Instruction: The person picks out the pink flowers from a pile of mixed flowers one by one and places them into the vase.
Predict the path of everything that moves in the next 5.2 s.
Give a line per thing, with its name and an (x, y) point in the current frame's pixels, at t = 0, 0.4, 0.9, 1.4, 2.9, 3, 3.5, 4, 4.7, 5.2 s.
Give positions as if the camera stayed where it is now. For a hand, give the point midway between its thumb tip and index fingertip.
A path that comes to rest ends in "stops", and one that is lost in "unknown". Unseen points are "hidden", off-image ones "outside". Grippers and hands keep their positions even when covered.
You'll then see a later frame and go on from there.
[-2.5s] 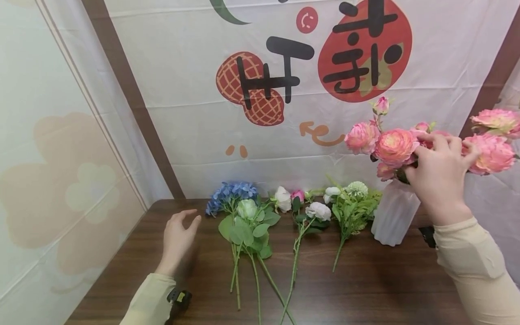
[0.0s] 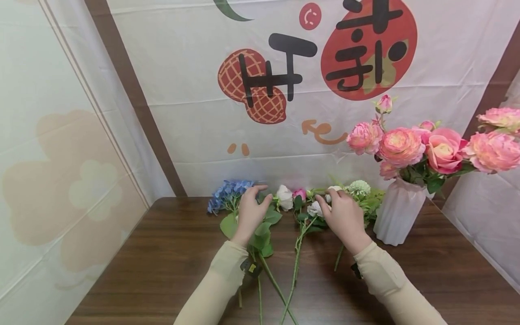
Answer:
magenta rose: (299, 195) (299, 195) (299, 195) (299, 194) (305, 184) (304, 183) (298, 172) (285, 160) (273, 152) (269, 150)
left hand: (259, 190) (270, 194) (279, 201) (287, 211) (285, 207) (286, 205) (282, 194) (275, 183) (273, 177) (275, 171)
right hand: (310, 196) (302, 198) (299, 202) (298, 202) (306, 197) (305, 196) (302, 193) (302, 189) (304, 173) (294, 180)

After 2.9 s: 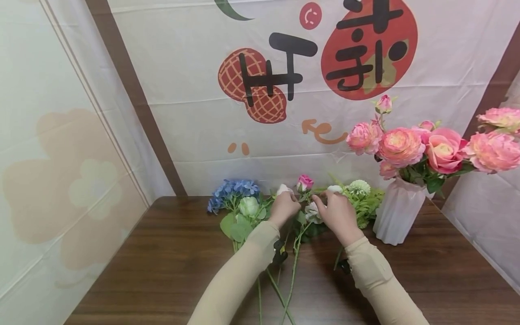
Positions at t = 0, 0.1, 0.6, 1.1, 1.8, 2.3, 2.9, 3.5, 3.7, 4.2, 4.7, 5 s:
magenta rose: (305, 183) (304, 182) (298, 172) (285, 160) (273, 152) (270, 150) (269, 151) (269, 152) (270, 154) (272, 156) (290, 142) (295, 139)
left hand: (285, 206) (286, 205) (282, 194) (275, 183) (273, 177) (274, 170) (278, 171) (282, 172) (285, 173) (286, 174) (262, 182) (246, 187)
right hand: (306, 196) (305, 196) (302, 193) (302, 189) (304, 172) (294, 179) (285, 187) (291, 187) (293, 187) (300, 182) (317, 170) (327, 163)

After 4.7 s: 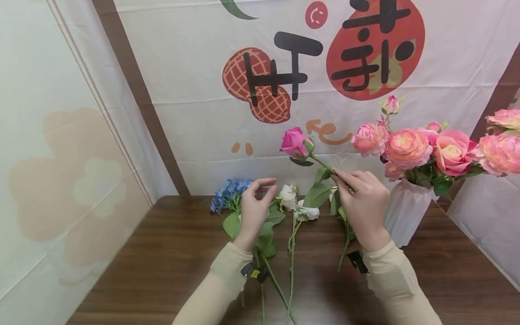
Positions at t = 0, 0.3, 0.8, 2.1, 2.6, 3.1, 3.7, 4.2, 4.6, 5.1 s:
magenta rose: (295, 143) (300, 140) (312, 134) (361, 111) (409, 104) (489, 105) (458, 108) (464, 105) (458, 115) (450, 116)
left hand: (266, 183) (250, 188) (230, 192) (215, 192) (215, 192) (213, 192) (207, 197) (199, 203) (188, 206) (181, 206)
right hand: (322, 171) (333, 164) (348, 155) (380, 142) (410, 144) (444, 147) (432, 152) (437, 146) (433, 153) (427, 153)

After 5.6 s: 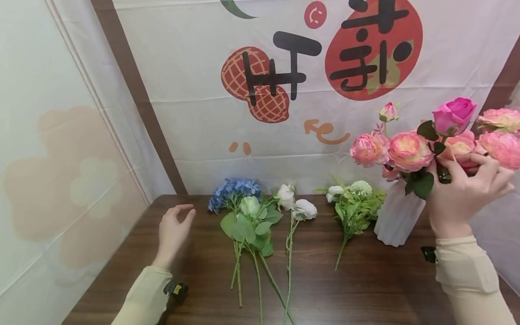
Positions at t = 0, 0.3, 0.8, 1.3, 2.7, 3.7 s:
left hand: (183, 207) (189, 208) (207, 205) (218, 203) (240, 230) unknown
right hand: (432, 157) (431, 154) (462, 152) (441, 159) (319, 186) unknown

